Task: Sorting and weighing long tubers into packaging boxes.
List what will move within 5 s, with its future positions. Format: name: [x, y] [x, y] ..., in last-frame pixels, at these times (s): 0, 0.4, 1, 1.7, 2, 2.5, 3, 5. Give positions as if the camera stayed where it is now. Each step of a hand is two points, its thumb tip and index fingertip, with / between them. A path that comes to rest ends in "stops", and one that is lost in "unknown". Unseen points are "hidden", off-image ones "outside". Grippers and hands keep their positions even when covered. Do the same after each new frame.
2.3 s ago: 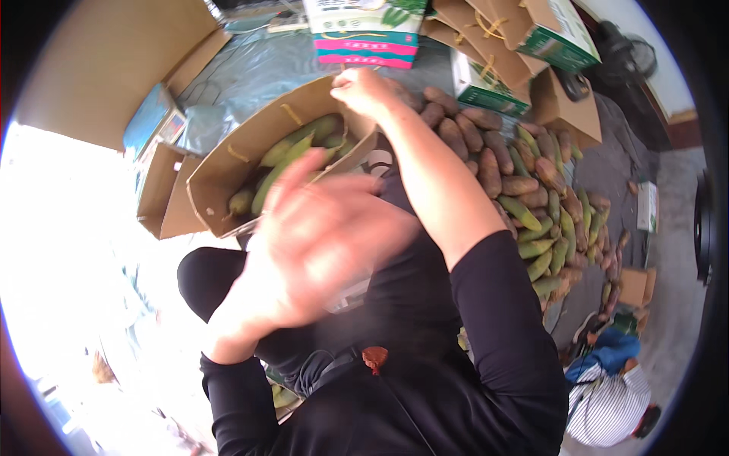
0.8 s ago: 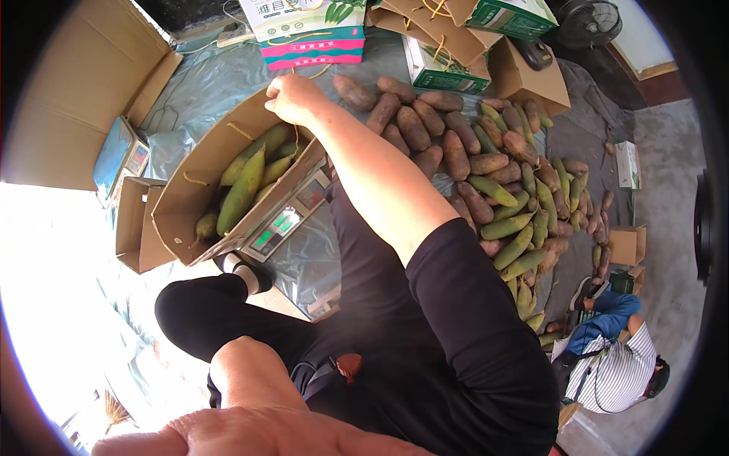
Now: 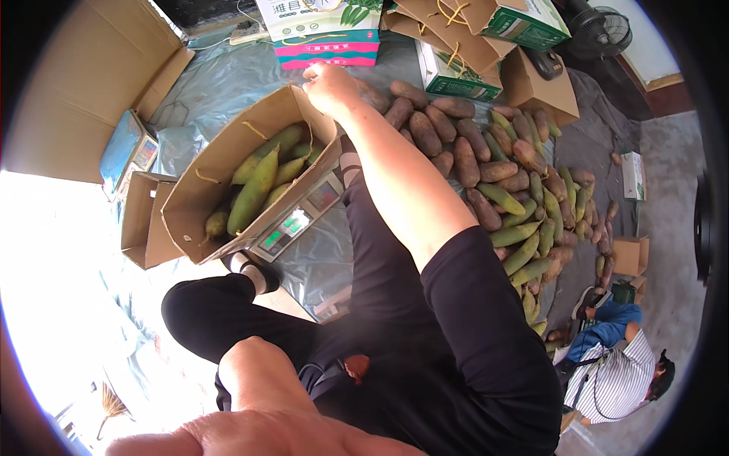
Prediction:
cardboard gift box filled with green radishes: [251, 177] [247, 177] [241, 185] [226, 192] [208, 196] [151, 274] [210, 398] hidden
left hand: outside/[261, 408] [274, 437]/[219, 358] [154, 227]/[150, 224] [189, 235]/[192, 236] [181, 252]/[179, 251] [154, 281]/[150, 288] [211, 400]/[214, 408] [265, 362]/[257, 356]
right hand: [301, 86]/[304, 78] [323, 94]/[318, 84] [309, 98]/[318, 82] [305, 101]/[314, 76] [285, 89]/[296, 61] [172, 127]/[197, 77] [202, 347]/[196, 300] [440, 242]/[441, 237]

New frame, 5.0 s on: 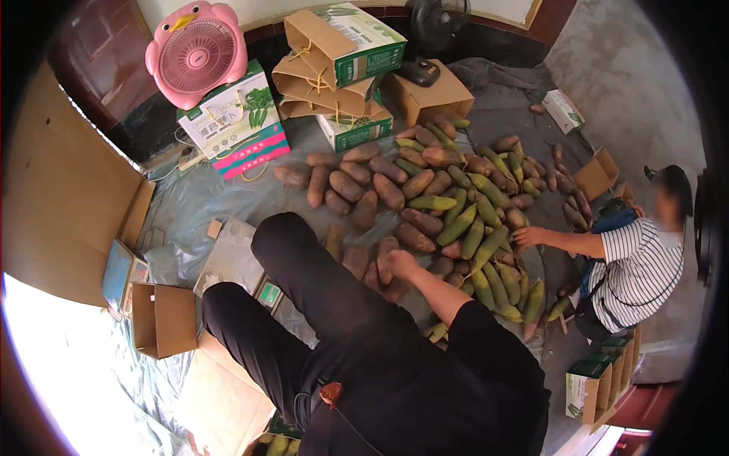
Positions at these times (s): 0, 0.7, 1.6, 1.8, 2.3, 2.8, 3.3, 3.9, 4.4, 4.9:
cardboard gift box with yellow rope handles: [345, 43] [345, 43] [345, 43] [348, 37] [350, 38] [363, 37] [268, 101] [213, 263] [223, 262] [214, 254]
left hand: [284, 418]/[276, 416] [278, 436]/[266, 431] [243, 242]/[242, 232] [239, 255]/[238, 247] [237, 265]/[236, 257] [232, 264]/[231, 255] [212, 271]/[206, 261] [238, 268]/[235, 262] [226, 300]/[217, 278] [213, 296]/[212, 290]
right hand: [389, 260]/[389, 256] [393, 286]/[396, 285] [352, 119]/[367, 98] [333, 69]/[352, 45] [356, 54]/[362, 40] [426, 48]/[424, 46] [337, 68]/[334, 64] [222, 194]/[217, 197] [235, 196]/[228, 199] [270, 170]/[269, 164]

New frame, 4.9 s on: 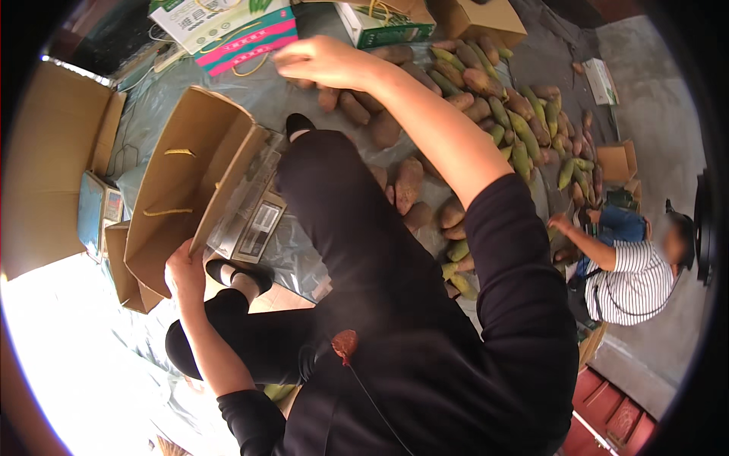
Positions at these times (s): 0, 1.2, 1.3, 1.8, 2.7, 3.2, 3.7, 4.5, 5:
cardboard gift box with yellow rope handles: [196, 188] [201, 182] [194, 189] [171, 215] [192, 197] [201, 170] [194, 208] [186, 196] [184, 193]
green radish with long root: hidden [468, 261] [468, 261] [450, 251] [295, 85] [174, 241] hidden hidden hidden
right hand: [283, 74]/[278, 63] [479, 229]/[481, 235] [477, 224]/[479, 230] [476, 221]/[477, 223] [457, 72]/[435, 55] [152, 223]/[149, 217] [301, 97]/[293, 83] [443, 273]/[449, 272] [444, 265]/[454, 261]

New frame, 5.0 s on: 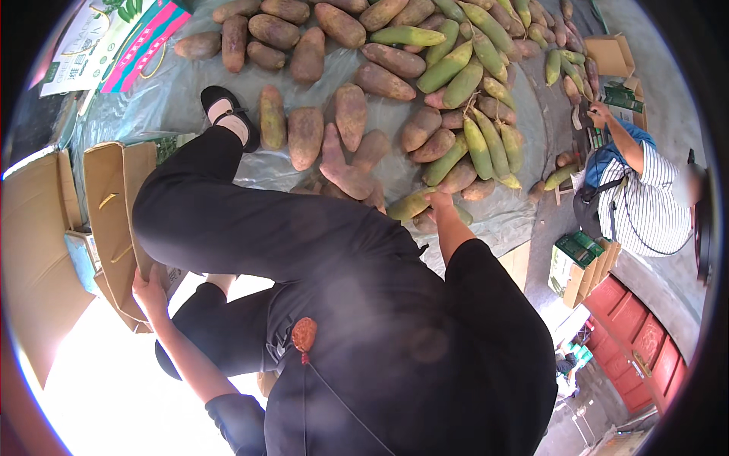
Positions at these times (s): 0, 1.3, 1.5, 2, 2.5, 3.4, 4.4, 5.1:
cardboard gift box with yellow rope handles: [120, 228] [130, 227] [132, 219] [134, 223] [136, 212] [132, 224] stops
yellow-green radish: [410, 204] [390, 187] [378, 167] [47, 137] [138, 182] hidden hidden [143, 204]
thick green radish: [462, 85] [462, 85] [462, 85] [462, 85] [462, 85] [462, 85] [449, 96] [311, 41]
right hand: [424, 192]/[436, 184] [392, 185]/[404, 171] [397, 159]/[402, 138] [64, 136]/[46, 97] [141, 234]/[136, 227] [409, 65]/[422, 59] [433, 101]/[435, 105] [332, 98]/[325, 68]

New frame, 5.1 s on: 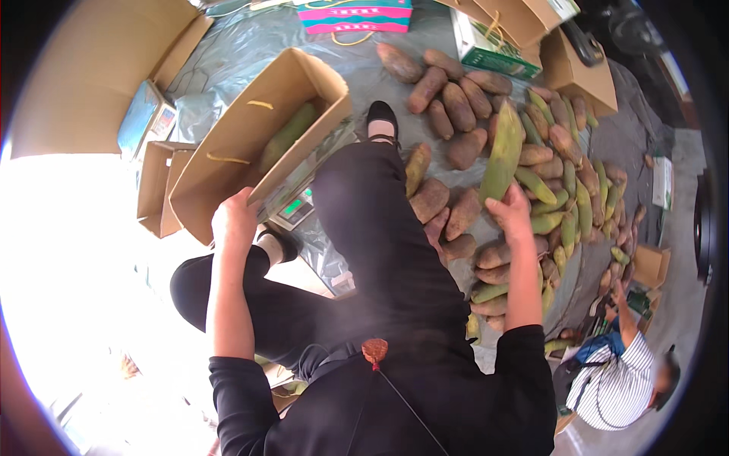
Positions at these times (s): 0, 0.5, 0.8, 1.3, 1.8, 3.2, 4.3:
cardboard gift box with yellow rope handles: [262, 142] [234, 170] [249, 154] [259, 143] [244, 147] [258, 148] [256, 153]
thick green radish: [501, 154] [248, 124] [275, 152] hidden hidden hidden hidden
tapered green radish with root tail: [525, 289] [525, 289] [525, 289] [525, 289] [525, 289] [519, 298] [468, 94]
right hand: [488, 202]/[494, 177] [322, 120]/[295, 99] [269, 132]/[252, 98] [465, 237]/[466, 234] [480, 293]/[482, 290] [530, 273]/[536, 267] [555, 99]/[544, 74]

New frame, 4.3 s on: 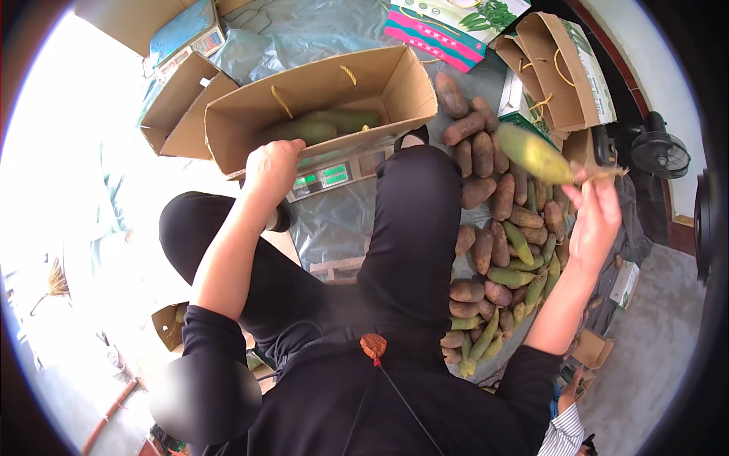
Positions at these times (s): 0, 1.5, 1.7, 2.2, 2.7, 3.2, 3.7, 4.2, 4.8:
cardboard gift box with yellow rope handles: [321, 112] hidden [314, 101] [314, 103] [315, 120] [317, 111] [316, 111] [322, 108] [338, 108]
tapered green radish with root tail: [533, 154] hidden hidden hidden [367, 118] [367, 118] [367, 118] [367, 118] hidden
long green radish: [464, 323] [464, 323] [464, 323] [464, 323] [482, 320] [493, 272] [474, 93] [334, 107] [334, 107]
right hand: [589, 184]/[588, 165] [439, 333]/[440, 331] [431, 330]/[432, 325] [426, 333]/[428, 328] [451, 332]/[453, 316] [508, 282]/[526, 266] [550, 117]/[561, 91] [464, 104]/[464, 92] [450, 299]/[450, 296]

